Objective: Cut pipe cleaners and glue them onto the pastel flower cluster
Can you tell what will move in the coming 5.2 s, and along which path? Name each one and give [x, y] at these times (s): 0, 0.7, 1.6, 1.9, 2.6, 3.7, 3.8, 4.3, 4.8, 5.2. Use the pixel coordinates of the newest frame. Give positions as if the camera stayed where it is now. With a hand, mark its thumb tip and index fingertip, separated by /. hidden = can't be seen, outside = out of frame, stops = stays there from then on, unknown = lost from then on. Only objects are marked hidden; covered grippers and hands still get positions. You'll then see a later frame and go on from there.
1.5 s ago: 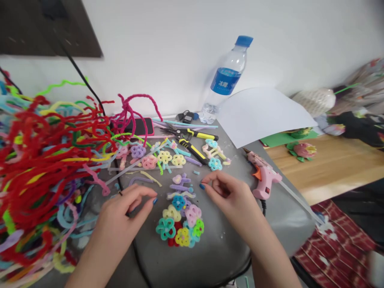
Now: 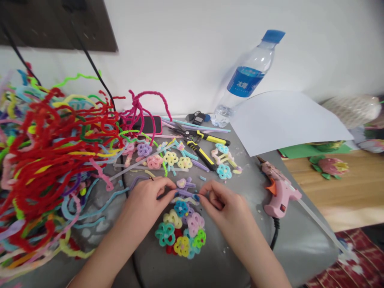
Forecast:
left hand: [171, 190]/[174, 192] [171, 190]/[171, 197] [171, 191]/[169, 197] [171, 191]/[168, 198] [171, 191]/[169, 198] [160, 184]/[163, 184] [153, 184]/[153, 183] [46, 212]/[51, 238] [136, 209]/[124, 226] [136, 209]/[124, 228]
right hand: [203, 195]/[203, 202] [201, 194]/[203, 201] [201, 194]/[202, 200] [201, 194]/[201, 199] [202, 193]/[203, 199] [252, 210]/[250, 217] [255, 217]/[254, 224] [242, 224]/[243, 238] [204, 223]/[225, 243] [204, 224]/[223, 242]

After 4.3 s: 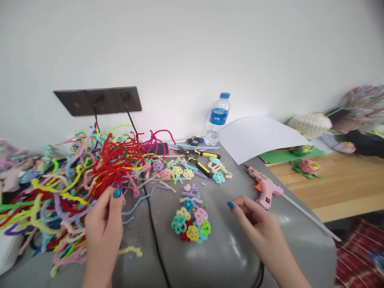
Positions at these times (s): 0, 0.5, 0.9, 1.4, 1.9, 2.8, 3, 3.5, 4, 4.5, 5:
short pale yellow pipe cleaner: [167, 186] [167, 186] [167, 186] [167, 186] [167, 186] [173, 184] [175, 184] [183, 201] [187, 215] [181, 213] [165, 198]
left hand: [119, 193]/[119, 210] [159, 204]/[151, 217] [158, 205]/[151, 219] [159, 204]/[155, 216] [159, 206]/[157, 218] [169, 188]/[174, 191] [169, 185]/[174, 186] [179, 197]/[182, 199] [181, 212]/[188, 213] [178, 212]/[183, 214] [164, 199]/[170, 197]
right hand: [228, 202]/[235, 219] [208, 214]/[225, 229] [208, 216]/[224, 229] [209, 218]/[225, 231] [209, 218]/[225, 232] [237, 215]/[255, 236] [235, 217]/[254, 237] [203, 210]/[201, 212] [193, 215]/[191, 219] [192, 211]/[193, 219] [197, 201]/[198, 204]

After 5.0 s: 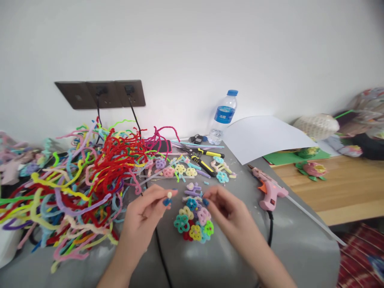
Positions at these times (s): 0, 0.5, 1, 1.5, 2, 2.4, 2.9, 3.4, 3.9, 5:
black and yellow pliers: [200, 157] [196, 155] [210, 142] [216, 182] [204, 191] [203, 192] [203, 193] [202, 192] [199, 193] [200, 182]
short pale yellow pipe cleaner: [169, 196] [169, 189] [169, 188] [170, 186] [171, 185] [171, 185] [169, 187] [168, 187] [168, 188] [164, 186]
left hand: [170, 197]/[175, 195] [168, 193]/[168, 191] [166, 189]/[169, 187] [172, 186]/[171, 189] [172, 185]/[173, 187] [169, 186]/[172, 190] [170, 189]/[169, 188] [168, 189]/[169, 192] [166, 190]/[171, 191] [163, 185]/[163, 188]
right hand: [203, 201]/[203, 204] [199, 162]/[201, 152] [210, 150]/[213, 140] [228, 191]/[216, 177] [221, 204]/[206, 190] [221, 202]/[207, 192] [221, 202]/[205, 188] [221, 202]/[204, 187] [219, 202]/[204, 189] [215, 189]/[206, 181]

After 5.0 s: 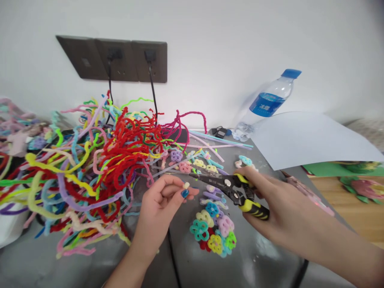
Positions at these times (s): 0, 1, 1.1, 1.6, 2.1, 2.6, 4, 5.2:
black and yellow pliers: [237, 190] [233, 202] [233, 202] [228, 206] [226, 209] [222, 208] [224, 153] [224, 153]
pink hot glue gun: [309, 195] [309, 195] [309, 195] [309, 195] [309, 195] [309, 195] [333, 204] [362, 216]
short pale yellow pipe cleaner: [186, 186] [188, 187] [188, 187] [182, 198] hidden hidden hidden hidden
left hand: [187, 187]/[183, 189] [189, 188]/[187, 188] [188, 188]/[188, 188] [181, 198]/[179, 200] [175, 191]/[184, 195] [178, 193]/[181, 196] [216, 188]/[207, 177] [196, 185]/[196, 186]
right hand: [252, 201]/[241, 188] [250, 211]/[232, 193] [250, 212]/[232, 193] [252, 214]/[232, 201] [250, 215]/[231, 205] [244, 211]/[228, 202] [314, 208]/[309, 215] [338, 231]/[328, 232]

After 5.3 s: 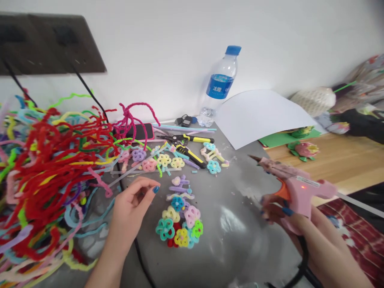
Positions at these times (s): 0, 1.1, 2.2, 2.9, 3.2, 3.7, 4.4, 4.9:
pink hot glue gun: [298, 186] [244, 210] [245, 211] [245, 212] [254, 217] [249, 214] [244, 212] [245, 214]
right hand: [282, 199]/[273, 199] [241, 222]/[232, 235] [242, 224]/[232, 237] [238, 226]/[228, 229] [249, 232]/[229, 229] [246, 230]/[226, 228] [243, 227]/[226, 233] [243, 228]/[232, 237]

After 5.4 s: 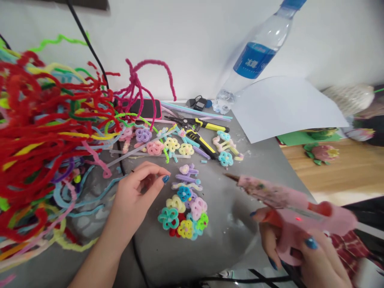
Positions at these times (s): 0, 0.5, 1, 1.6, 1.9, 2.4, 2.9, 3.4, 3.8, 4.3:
pink hot glue gun: [302, 215] [291, 177] [283, 175] stops
left hand: [161, 177]/[167, 178] [162, 173]/[164, 173] [204, 220]/[186, 207] unknown
right hand: [301, 230]/[272, 248] [294, 173]/[276, 192] [288, 180]/[294, 199] outside unknown

